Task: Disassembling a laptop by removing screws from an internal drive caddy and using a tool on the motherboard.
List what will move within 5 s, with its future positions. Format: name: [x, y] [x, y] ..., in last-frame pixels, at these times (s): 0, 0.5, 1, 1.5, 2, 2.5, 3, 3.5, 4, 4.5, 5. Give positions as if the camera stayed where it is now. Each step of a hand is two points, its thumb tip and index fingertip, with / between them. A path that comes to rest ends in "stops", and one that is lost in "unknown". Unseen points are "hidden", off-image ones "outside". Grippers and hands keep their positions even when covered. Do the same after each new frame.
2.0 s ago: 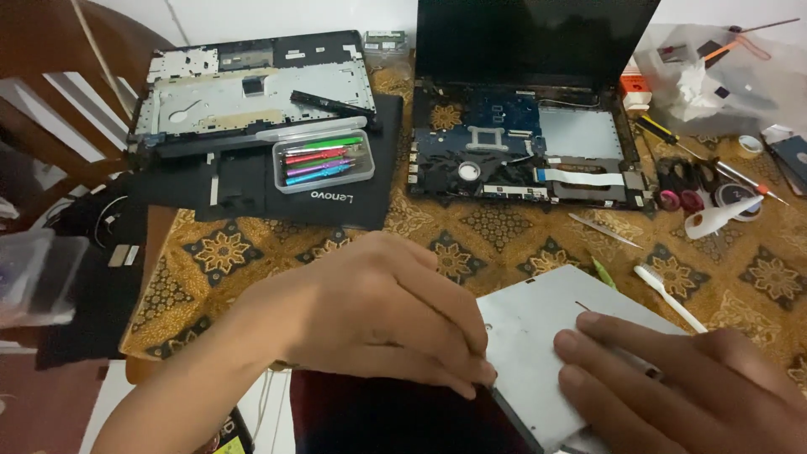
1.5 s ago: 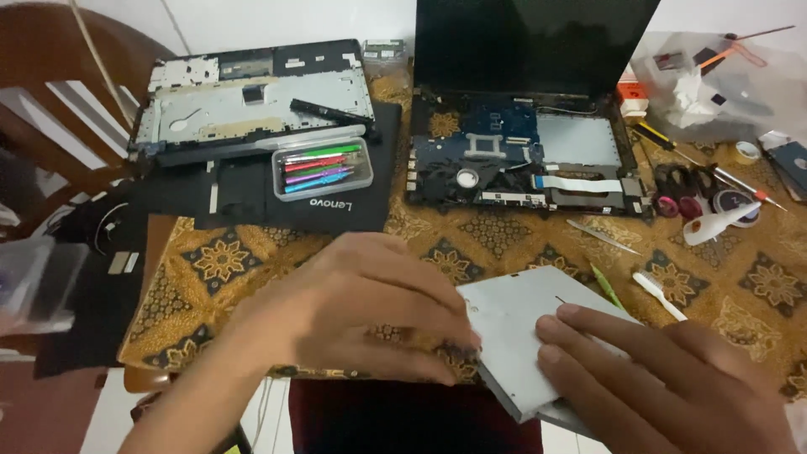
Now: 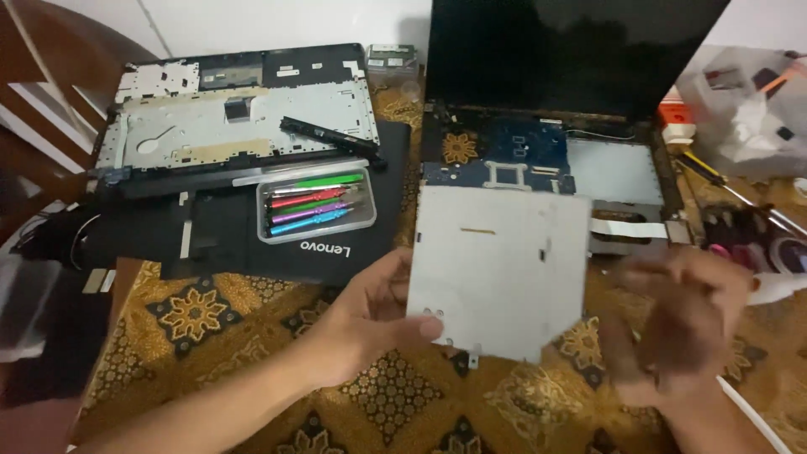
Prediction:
silver optical disc drive: [498, 271] [493, 283] [494, 289] [490, 282] [493, 281] [492, 317] [486, 344] [496, 330] [431, 343] [439, 348] [426, 338]
left hand: [436, 326]/[450, 263] [446, 349]/[452, 267] [446, 359]/[455, 276] [447, 365]/[451, 270] [450, 366]/[447, 263] [441, 350]/[458, 318] [434, 353]/[426, 378] [434, 355]/[439, 360] [411, 289]/[410, 263] [431, 299]/[437, 298] [408, 313]/[421, 304]
right hand: [605, 313]/[619, 282] [506, 352]/[579, 288] [502, 354]/[565, 294] [500, 359]/[574, 304] [493, 356]/[567, 250] [488, 346]/[506, 305] [494, 343]/[503, 310] [487, 340]/[498, 310] [585, 355]/[584, 348] outside outside

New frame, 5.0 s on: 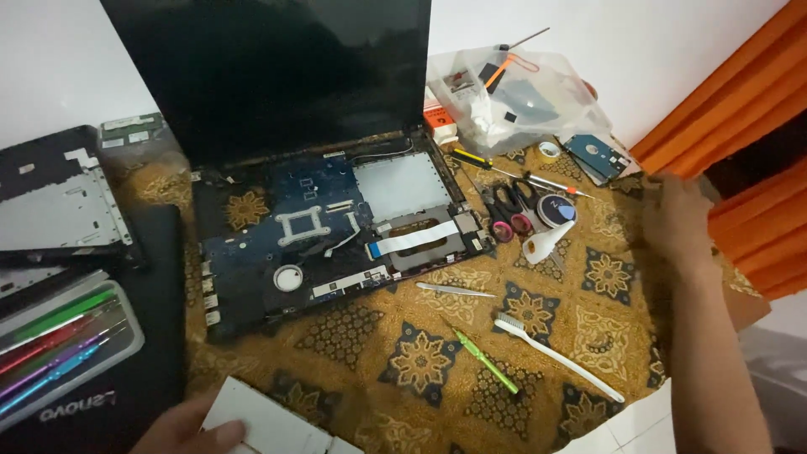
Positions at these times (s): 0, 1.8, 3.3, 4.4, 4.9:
silver optical disc drive: [271, 433] outside outside outside outside
black plastic drive bezel strip: [57, 257] [57, 257] [55, 260] [338, 351] [284, 356]
left hand: [237, 418]/[259, 395] outside/[237, 436] outside outside outside
right hand: [653, 193]/[647, 184] [438, 253]/[425, 246] [24, 269]/[41, 251] [348, 410]/[338, 405] [328, 408]/[244, 348]

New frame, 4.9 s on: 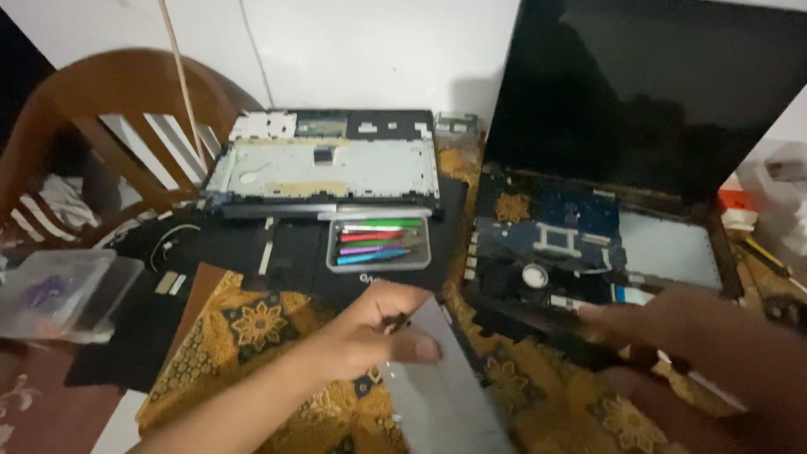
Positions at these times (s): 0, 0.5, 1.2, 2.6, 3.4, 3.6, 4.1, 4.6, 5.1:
silver optical disc drive: [444, 391] [415, 398] [453, 411] [487, 420] [499, 416] [496, 415] [495, 405] [506, 408] [520, 404]
black plastic drive bezel strip: [555, 330] [589, 399] [571, 395] [551, 400] [559, 382] [558, 379] [564, 370] [604, 366] [616, 363]
left hand: [440, 349]/[433, 357] [427, 330]/[446, 333] [459, 345]/[458, 354] [483, 371]/[430, 369] [484, 356]/[481, 364] [482, 353]/[465, 364] [472, 345]/[424, 349] [466, 364]/[470, 351] [469, 372]/[474, 357]
right hand: [614, 390]/[574, 303] [595, 358]/[583, 332] [549, 346]/[536, 324] [531, 377]/[489, 332] [523, 363]/[488, 306] [518, 355]/[484, 305] [520, 347]/[497, 307] [556, 352]/[531, 304] [602, 388]/[588, 320]

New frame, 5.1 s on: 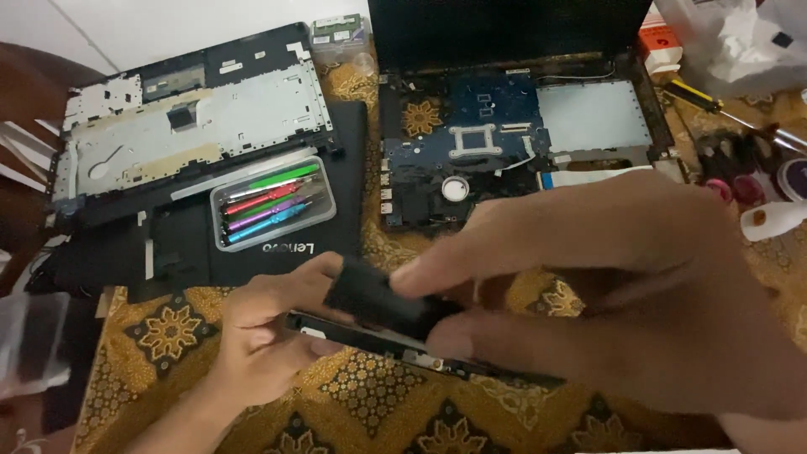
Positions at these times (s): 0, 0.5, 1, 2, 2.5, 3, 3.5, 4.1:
silver optical disc drive: [410, 357] [402, 349] [392, 337] [399, 343] [385, 331] [380, 322] [397, 308] [391, 309]
black plastic drive bezel strip: [429, 318] [407, 322] [378, 309] [428, 304] [406, 255] [416, 243] [400, 250] [393, 252]
left hand: [339, 343]/[350, 319] [349, 330]/[362, 284] [353, 319]/[361, 295] [354, 299]/[354, 246] [334, 279]/[346, 228] [318, 275]/[320, 223] [333, 286]/[322, 239] [329, 285]/[310, 243]
right hand: [459, 333]/[419, 255] [418, 330]/[381, 270] [408, 335]/[375, 278] [402, 294]/[367, 258] [416, 273]/[391, 238] [506, 252]/[482, 230] [503, 263]/[485, 238] [497, 259]/[477, 236]

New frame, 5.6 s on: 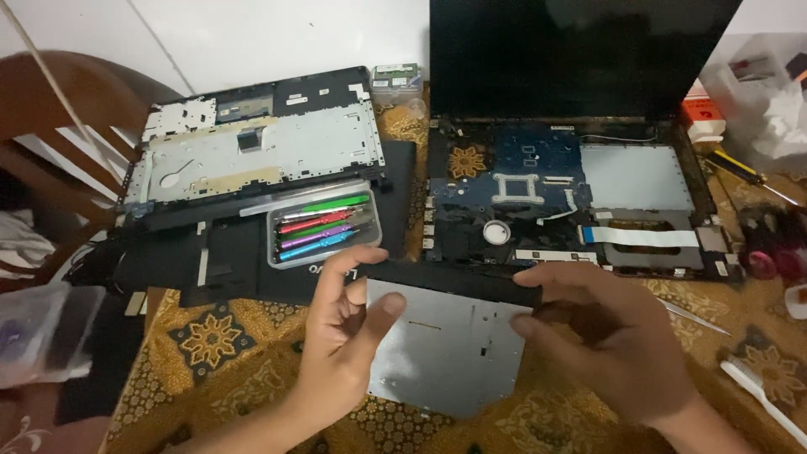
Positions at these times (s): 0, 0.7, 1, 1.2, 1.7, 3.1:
silver optical disc drive: [444, 349] [450, 359] [452, 362] [452, 364] [451, 372] [446, 386]
black plastic drive bezel strip: [454, 281] [462, 295] [465, 298] [465, 299] [463, 302] [450, 312]
left hand: [394, 296]/[389, 257] [399, 310]/[396, 262] [402, 310]/[402, 270] [403, 313]/[400, 268] [405, 317]/[406, 280] [420, 342]/[414, 302]
right hand: [521, 324]/[518, 284] [488, 342]/[489, 285] [487, 339]/[494, 288] [491, 344]/[493, 286] [487, 341]/[484, 292] [483, 338]/[491, 298]

